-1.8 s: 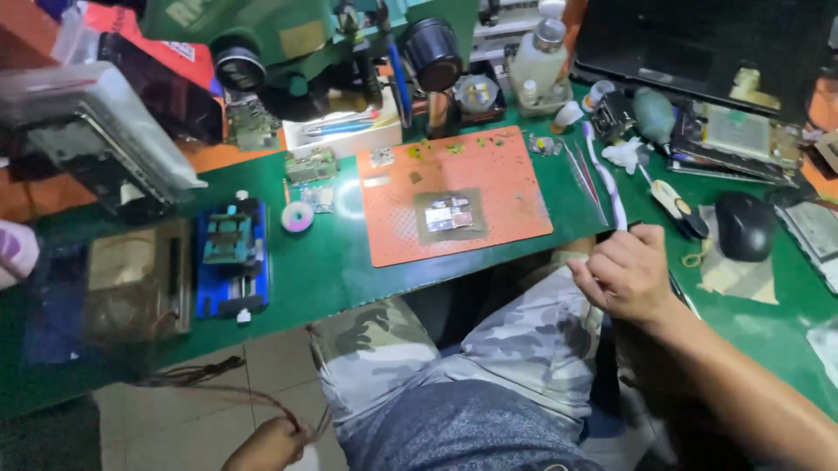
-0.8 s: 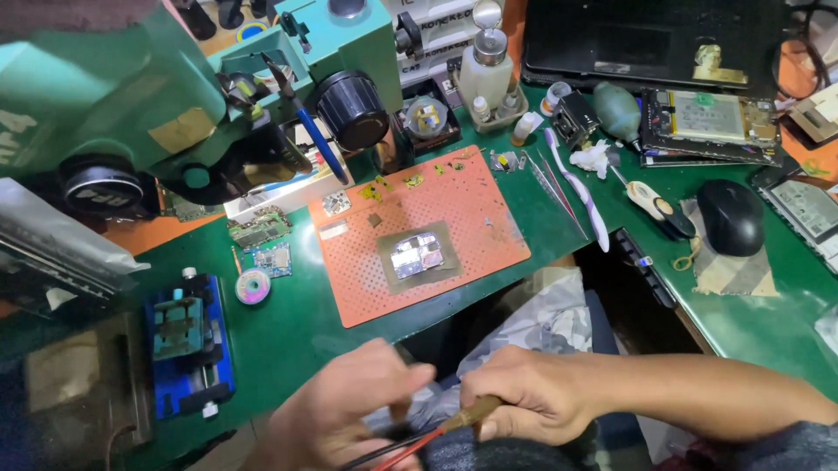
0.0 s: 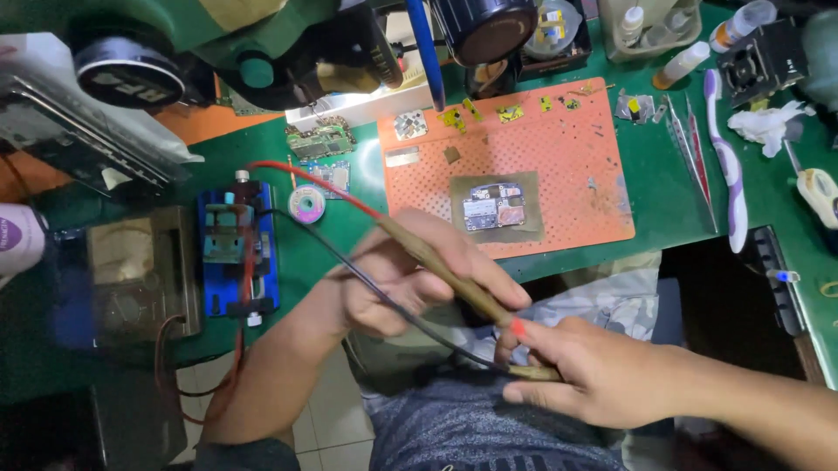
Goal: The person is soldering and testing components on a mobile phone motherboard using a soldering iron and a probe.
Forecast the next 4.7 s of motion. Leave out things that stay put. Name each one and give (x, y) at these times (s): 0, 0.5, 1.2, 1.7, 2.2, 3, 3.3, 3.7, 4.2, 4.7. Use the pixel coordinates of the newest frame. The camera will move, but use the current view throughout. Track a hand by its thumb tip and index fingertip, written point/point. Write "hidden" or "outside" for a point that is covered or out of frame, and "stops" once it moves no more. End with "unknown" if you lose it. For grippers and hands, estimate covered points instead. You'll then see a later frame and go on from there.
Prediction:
red-lead multimeter probe: (448, 273) (421, 164) (430, 195) (432, 192) (429, 190) (430, 193) (431, 191) (436, 193) (441, 183) (433, 183)
black-lead multimeter probe: (540, 374) (614, 274) (556, 280) (556, 283) (543, 290) stops
left hand: (455, 289)/(479, 285) (450, 181)/(465, 182) (455, 209)/(457, 199) (454, 209)/(457, 194) (455, 208)/(458, 195) (456, 209)/(461, 195) (455, 208)/(458, 193) (459, 209)/(464, 194) (458, 209)/(464, 202) (459, 204)/(464, 194)
right hand: (520, 408)/(509, 372) (620, 323)/(600, 250) (521, 269)/(516, 243) (516, 267)/(509, 243) (507, 273)/(498, 251) stops

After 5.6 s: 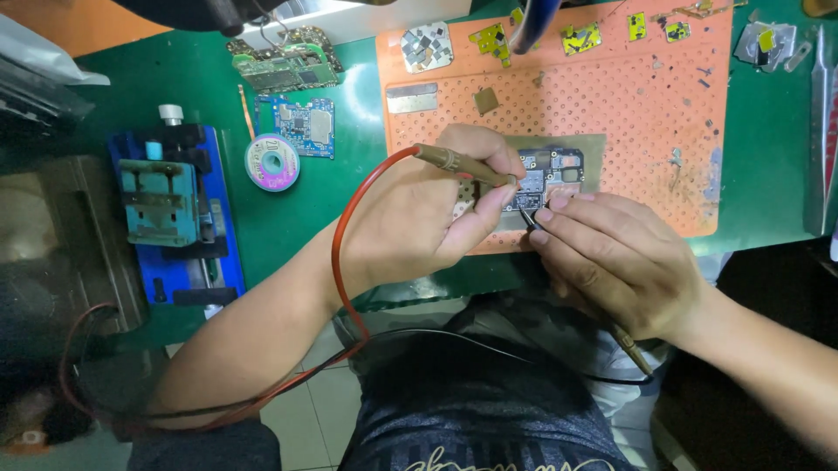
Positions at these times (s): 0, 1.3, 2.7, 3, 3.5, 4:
red-lead multimeter probe: (466, 165) (470, 170) (481, 177) (480, 174) (486, 167) (454, 181)
black-lead multimeter probe: (596, 304) (608, 308) (616, 302) (615, 301) (614, 302) (600, 308)
left hand: (502, 192)/(507, 168) (502, 192)/(517, 172) (502, 209)/(497, 207) (502, 208)/(499, 206) (503, 204)/(504, 199) (507, 184)/(510, 183)
right hand: (546, 268)/(536, 238) (562, 265)/(554, 238) (560, 258)/(552, 227) (561, 258)/(555, 226) (558, 253)/(553, 226) (550, 274)/(542, 234)

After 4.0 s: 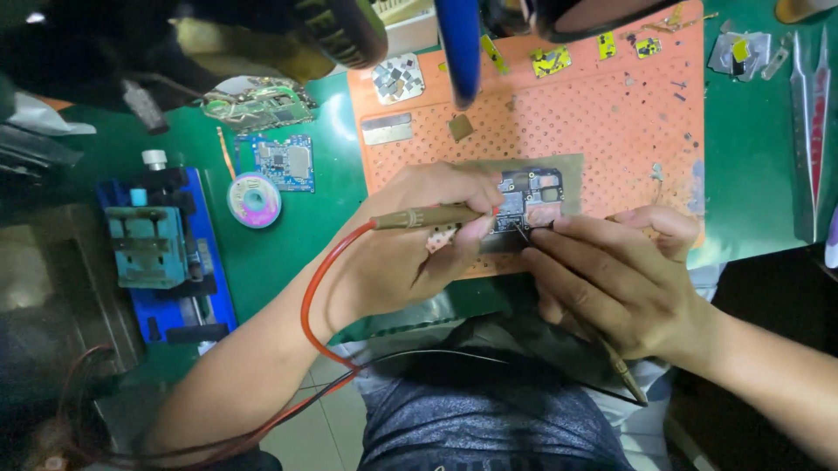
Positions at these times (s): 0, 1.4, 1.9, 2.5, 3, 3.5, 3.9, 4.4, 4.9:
red-lead multimeter probe: (432, 216) (477, 272) (371, 250) (437, 237) (439, 229) (446, 232) (447, 231) (460, 227) (470, 225)
black-lead multimeter probe: (592, 330) (674, 325) (722, 289) (683, 301) (678, 294) (661, 302) (661, 305) (655, 304) (614, 245)
left hand: (484, 217)/(489, 214) (507, 256)/(463, 238) (468, 217)/(461, 238) (489, 233)/(491, 221) (485, 233)/(494, 218) (488, 234)/(490, 227) (488, 232)/(492, 221) (491, 241)/(495, 235) (483, 247)/(488, 250)
right hand: (540, 296)/(530, 256) (589, 271)/(595, 250) (622, 275)/(604, 234) (583, 264)/(583, 239) (576, 260)/(572, 235) (571, 261)/(566, 241) (569, 260)/(566, 240) (578, 266)/(566, 245) (597, 245)/(579, 211)

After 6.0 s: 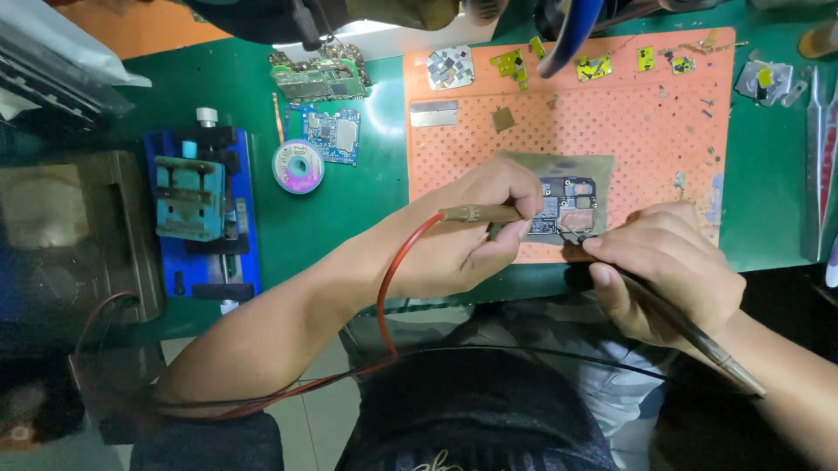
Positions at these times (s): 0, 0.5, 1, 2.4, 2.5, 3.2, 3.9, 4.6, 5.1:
red-lead multimeter probe: (484, 213) (465, 238) (426, 251) (472, 195) (488, 197) (484, 206) (492, 206) (489, 214) (486, 215)
black-lead multimeter probe: (670, 315) (664, 317) (618, 268) (636, 262) (671, 290) (657, 324) (625, 326) (616, 321) (618, 320)
left hand: (512, 227)/(523, 220) (515, 218)/(538, 208) (506, 231)/(523, 219) (540, 200)/(540, 188) (535, 202)/(535, 189) (541, 212)/(544, 206) (541, 221)/(532, 219) (531, 217)/(532, 218) (526, 217)/(533, 218)
right hand: (598, 272)/(589, 251) (592, 271)/(584, 252) (574, 238)/(575, 218) (595, 234)/(601, 208) (614, 261)/(619, 224) (595, 292)/(595, 262) (576, 293)/(567, 265) (570, 294)/(566, 256) (570, 295)/(566, 255)

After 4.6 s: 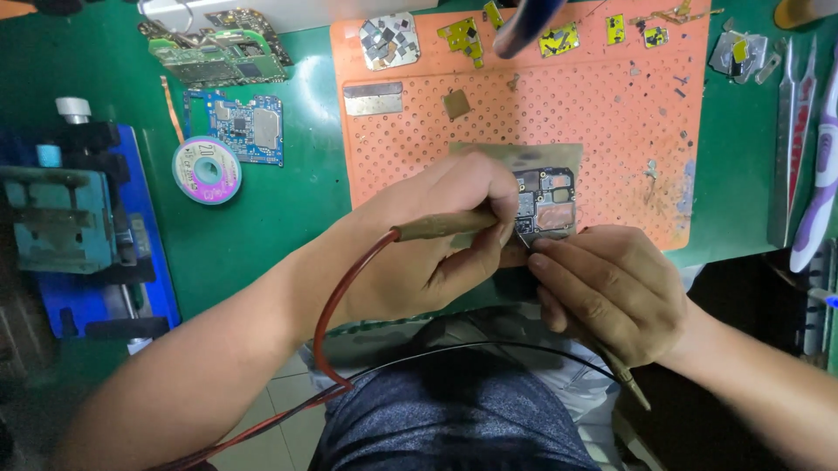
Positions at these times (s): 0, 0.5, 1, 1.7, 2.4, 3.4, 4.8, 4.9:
red-lead multimeter probe: (448, 225) (444, 227) (449, 226) (472, 219) (467, 215) (434, 225) (457, 212) (459, 210)
black-lead multimeter probe: (593, 334) (595, 333) (597, 335) (597, 335) (614, 332) (633, 354) (629, 330) (637, 327)
left hand: (497, 226)/(498, 229) (491, 226)/(498, 229) (495, 226)/(501, 226) (500, 237)/(500, 244) (495, 243)/(493, 246) (505, 235)/(504, 228) (508, 225)/(507, 226) (506, 223)/(506, 224)
right hand: (543, 305)/(536, 261) (542, 306)/(536, 260) (542, 303)/(536, 262) (551, 298)/(544, 266) (559, 294)/(552, 256) (576, 311)/(564, 273) (564, 294)/(555, 253) (570, 291)/(558, 247)

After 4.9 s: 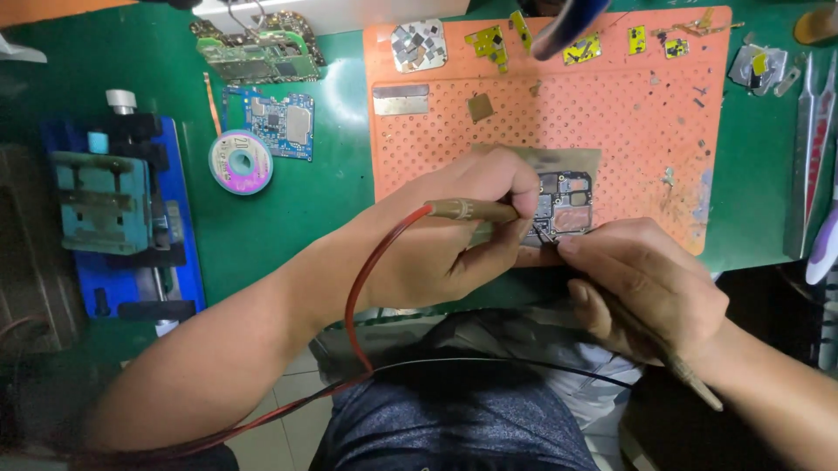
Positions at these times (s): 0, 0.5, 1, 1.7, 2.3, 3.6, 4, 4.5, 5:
red-lead multimeter probe: (474, 209) (483, 211) (484, 210) (489, 206) (492, 206) (461, 211) (460, 214) (469, 215) (474, 215)
black-lead multimeter probe: (642, 330) (645, 332) (643, 332) (642, 333) (641, 333) (640, 343) (645, 345) (651, 350) (644, 342)
left hand: (518, 223)/(518, 224) (515, 225)/(516, 224) (518, 225)/(517, 226) (510, 232)/(521, 229) (513, 233)/(522, 230) (534, 233)/(540, 224) (523, 228)/(521, 224) (531, 226)/(530, 217) (524, 225)/(523, 224)
right hand: (578, 293)/(567, 250) (577, 287)/(569, 251) (576, 289)/(568, 253) (579, 286)/(568, 254) (579, 286)/(568, 255) (588, 297)/(580, 252) (587, 302)/(578, 267) (584, 303)/(574, 268) (578, 301)/(567, 262)

